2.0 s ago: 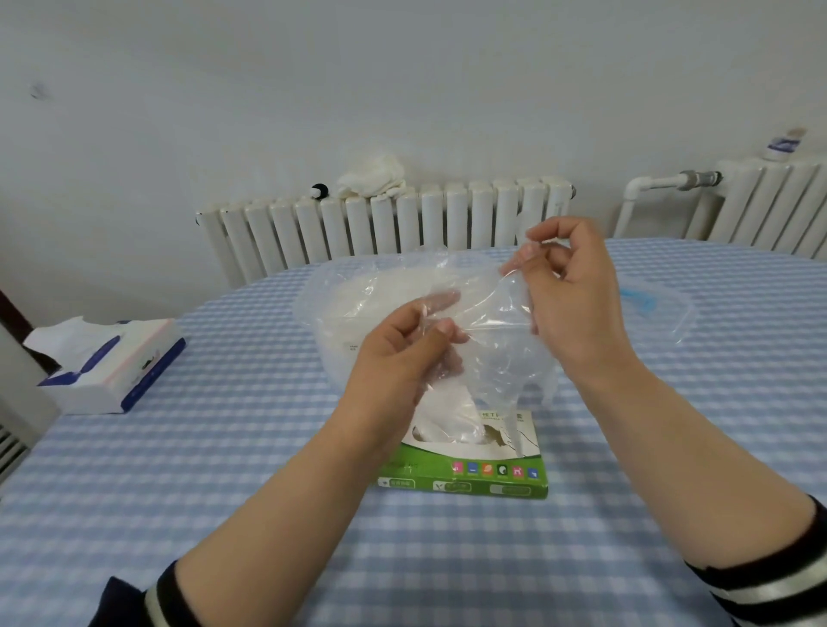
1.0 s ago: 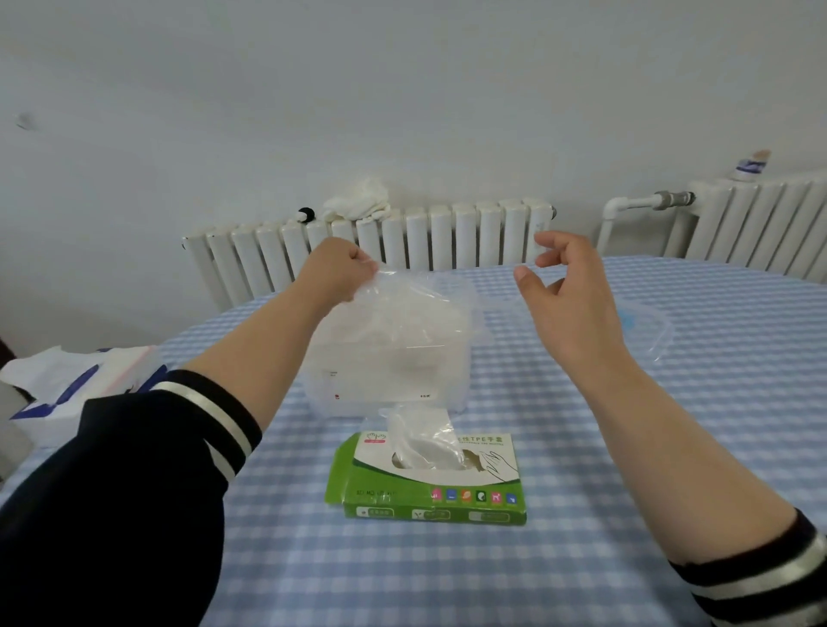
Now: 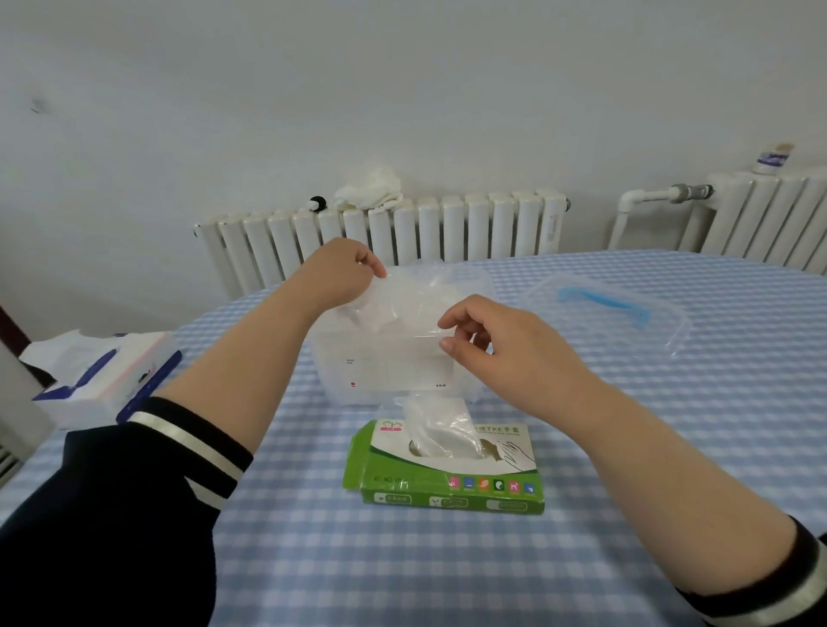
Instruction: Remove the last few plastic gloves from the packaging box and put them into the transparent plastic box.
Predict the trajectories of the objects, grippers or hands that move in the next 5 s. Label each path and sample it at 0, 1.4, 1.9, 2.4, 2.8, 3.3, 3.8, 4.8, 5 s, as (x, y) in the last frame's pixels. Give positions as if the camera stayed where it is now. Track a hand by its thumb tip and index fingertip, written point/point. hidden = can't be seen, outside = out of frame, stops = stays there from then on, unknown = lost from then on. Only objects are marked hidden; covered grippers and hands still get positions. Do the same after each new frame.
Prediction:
clear plastic glove: (441, 427) (434, 429) (437, 426) (444, 421) (440, 383) (473, 309) (450, 302) (402, 300) (402, 305)
left hand: (355, 267)/(384, 277) (337, 263)/(346, 253) (459, 443)/(425, 369) (447, 408)/(427, 369) (449, 428)/(437, 388) (472, 377)/(443, 323) (397, 244)/(419, 270) (396, 326)/(400, 303) (390, 334)/(403, 321)
right hand: (441, 337)/(439, 327) (422, 415)/(426, 382) (425, 386)/(434, 394) (429, 377)/(433, 374) (458, 308)/(446, 284) (520, 244)/(523, 228) (493, 241)/(497, 227) (401, 331)/(391, 297) (395, 332)/(390, 299)

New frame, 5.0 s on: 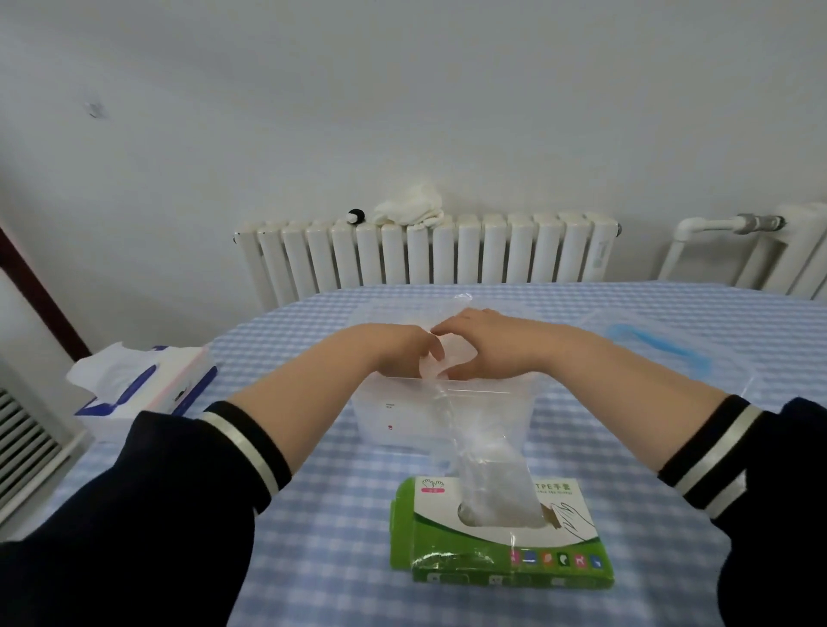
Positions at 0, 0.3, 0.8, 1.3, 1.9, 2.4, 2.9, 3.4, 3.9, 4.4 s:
clear plastic glove: (496, 481) (496, 481) (496, 481) (496, 481) (474, 458) (485, 450) (504, 422) (515, 328) (503, 354) (509, 349)
left hand: (431, 374)/(444, 357) (441, 375)/(426, 377) (435, 388)/(427, 390) (417, 326)/(416, 333) (491, 492)/(464, 473) (494, 487)/(494, 434) (491, 488)/(481, 451) (464, 328)/(497, 372) (455, 299)/(460, 296) (499, 349)/(493, 329)
right hand: (438, 376)/(433, 336) (466, 386)/(462, 384) (502, 363)/(515, 364) (490, 338)/(484, 342) (476, 477)/(494, 463) (497, 418)/(521, 450) (550, 344)/(566, 363) (572, 264)/(582, 278) (529, 297)/(548, 266) (546, 292)/(561, 262)

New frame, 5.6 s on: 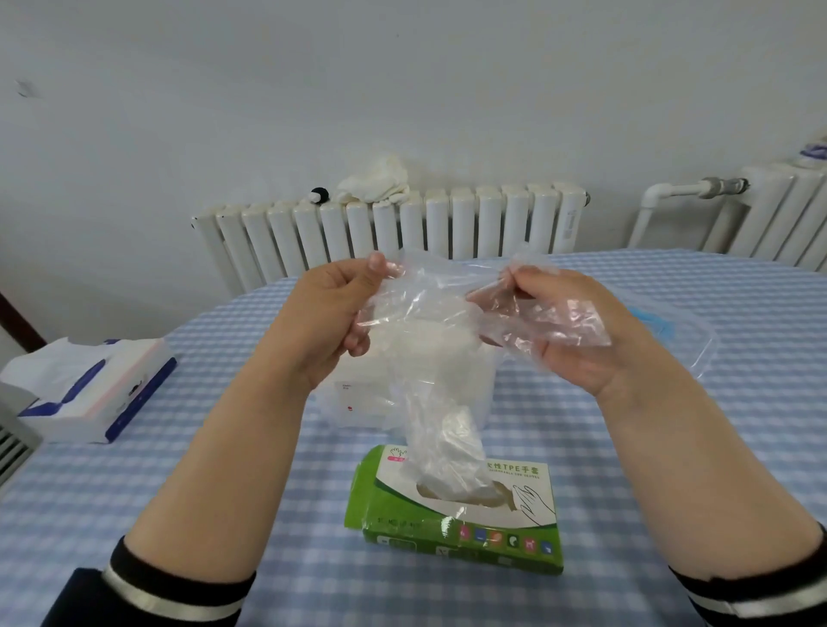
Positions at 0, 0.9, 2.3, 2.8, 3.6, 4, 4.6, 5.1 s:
clear plastic glove: (465, 308) (419, 327) (389, 327) hidden hidden hidden hidden hidden
clear plastic glove: (447, 446) (447, 446) (460, 423) (442, 399) (461, 302) (436, 276) (419, 322) (431, 337)
clear plastic glove: hidden hidden hidden (423, 506) (406, 539) stops
left hand: (381, 246)/(403, 271) (372, 309)/(358, 288) (430, 424)/(423, 381) (418, 442)/(412, 448) (410, 315)/(424, 338) (372, 262)/(393, 280) (356, 304)/(351, 283) (416, 344)/(430, 352)
right hand: (496, 278)/(490, 293) (542, 255)/(541, 255) (448, 365)/(424, 350) (455, 312)/(458, 331) (454, 284)/(469, 298) (495, 278)/(508, 263) (516, 263)/(528, 243) (491, 275)/(490, 270)

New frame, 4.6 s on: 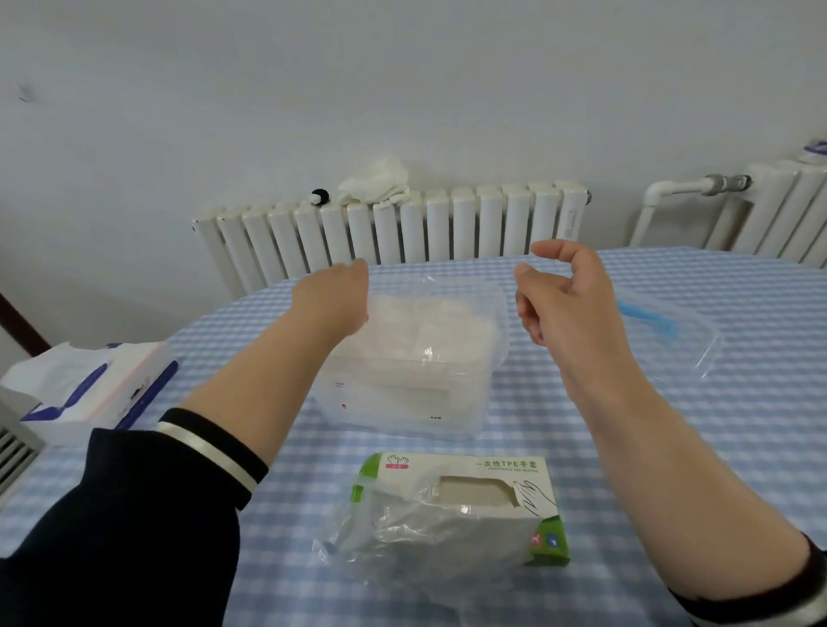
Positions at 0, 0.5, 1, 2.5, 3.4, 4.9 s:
clear plastic glove: (420, 323) (432, 338) (426, 332) hidden hidden hidden
clear plastic glove: hidden hidden (415, 533) (412, 374) (453, 334) (427, 325)
left hand: (357, 305)/(352, 284) (418, 346)/(432, 354) (383, 289)/(408, 289) (370, 295)/(387, 311) (365, 288)/(396, 305) (389, 316)/(382, 291)
right hand: (517, 264)/(530, 243) (492, 276)/(491, 271) (424, 557)/(403, 476) (447, 340)/(426, 374) (485, 269)/(474, 273) (519, 287)/(523, 271)

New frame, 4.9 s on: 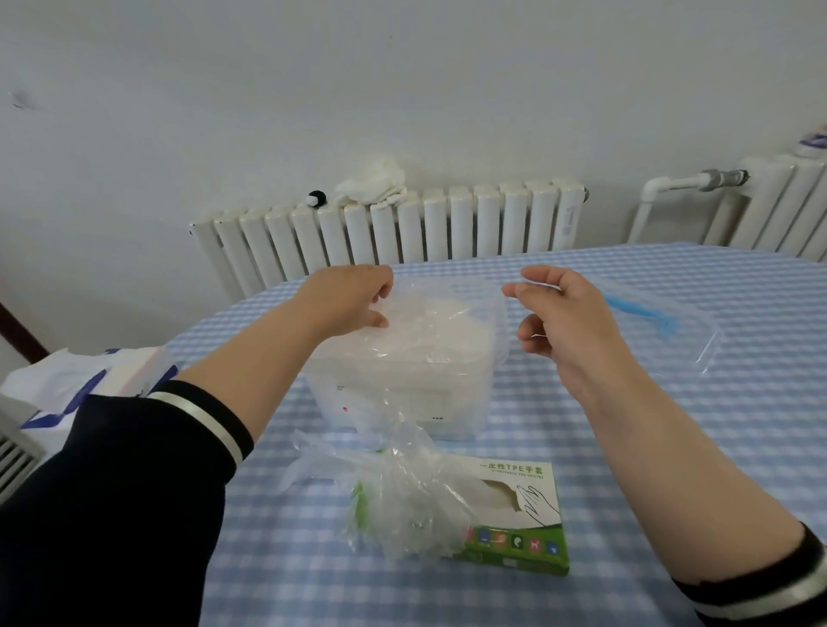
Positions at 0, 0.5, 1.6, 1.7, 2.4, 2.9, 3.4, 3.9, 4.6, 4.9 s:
clear plastic glove: (426, 326) (406, 323) hidden hidden hidden hidden hidden hidden hidden hidden
clear plastic glove: hidden hidden (432, 392) (431, 392) (430, 342) (462, 293) (406, 321) (408, 321) hidden hidden
clear plastic glove: hidden hidden hidden hidden hidden hidden hidden hidden (365, 499) (377, 468)
left hand: (388, 317)/(381, 292) (338, 272)/(355, 277) (444, 398)/(424, 304) (430, 359)/(419, 327) (433, 281)/(412, 219) (442, 238)/(431, 246) (326, 298)/(332, 291) (369, 269)/(362, 291) (427, 385)/(426, 373) (423, 419)/(423, 386)
right hand: (517, 286)/(521, 270) (470, 308)/(468, 312) (445, 314)/(429, 341) (445, 312)/(425, 346) (465, 284)/(459, 311) (475, 293)/(494, 264) (487, 288)/(505, 262) (458, 317)/(463, 310) (379, 446)/(400, 450) (415, 380)/(431, 409)

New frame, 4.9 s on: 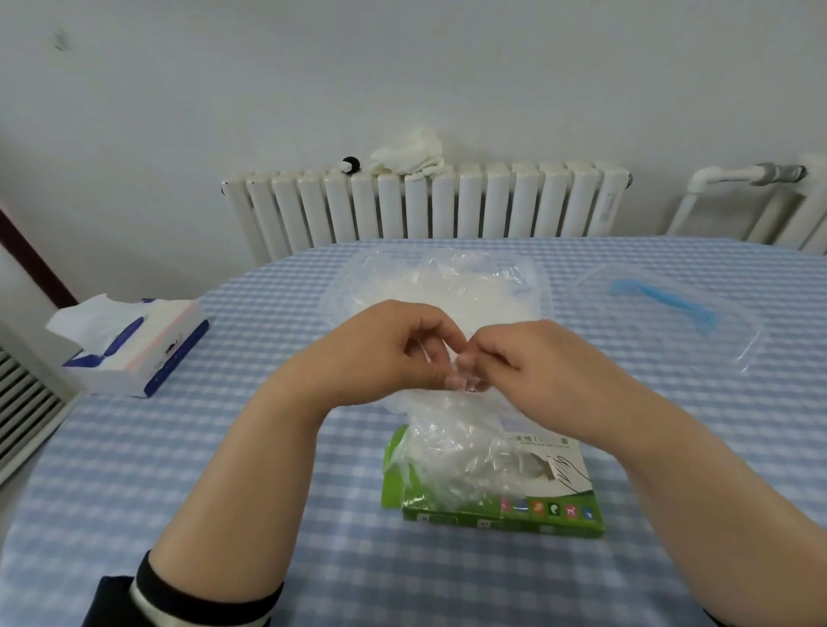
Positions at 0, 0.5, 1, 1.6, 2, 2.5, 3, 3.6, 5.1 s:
clear plastic glove: (455, 420) (456, 334) (485, 324) (492, 280) (462, 277) (478, 291) (478, 291) hidden hidden
clear plastic glove: (452, 468) (452, 468) (452, 468) (452, 468) (452, 468) (452, 468) (453, 475) (493, 360) (518, 305)
left hand: (468, 386)/(469, 355) (444, 300)/(443, 312) (436, 230)/(416, 202) (447, 215)/(444, 229) (382, 246)/(378, 236) (395, 279)/(429, 281) (460, 313)/(481, 316) (465, 332)/(450, 346) (489, 189)/(480, 209)
right hand: (462, 347)/(475, 378) (519, 270)/(470, 279) (519, 262)/(508, 251) (537, 276)/(575, 198) (537, 267)/(571, 209) (522, 276)/(527, 253) (435, 446)/(450, 423) (503, 281)/(478, 329) (490, 310)/(499, 298)

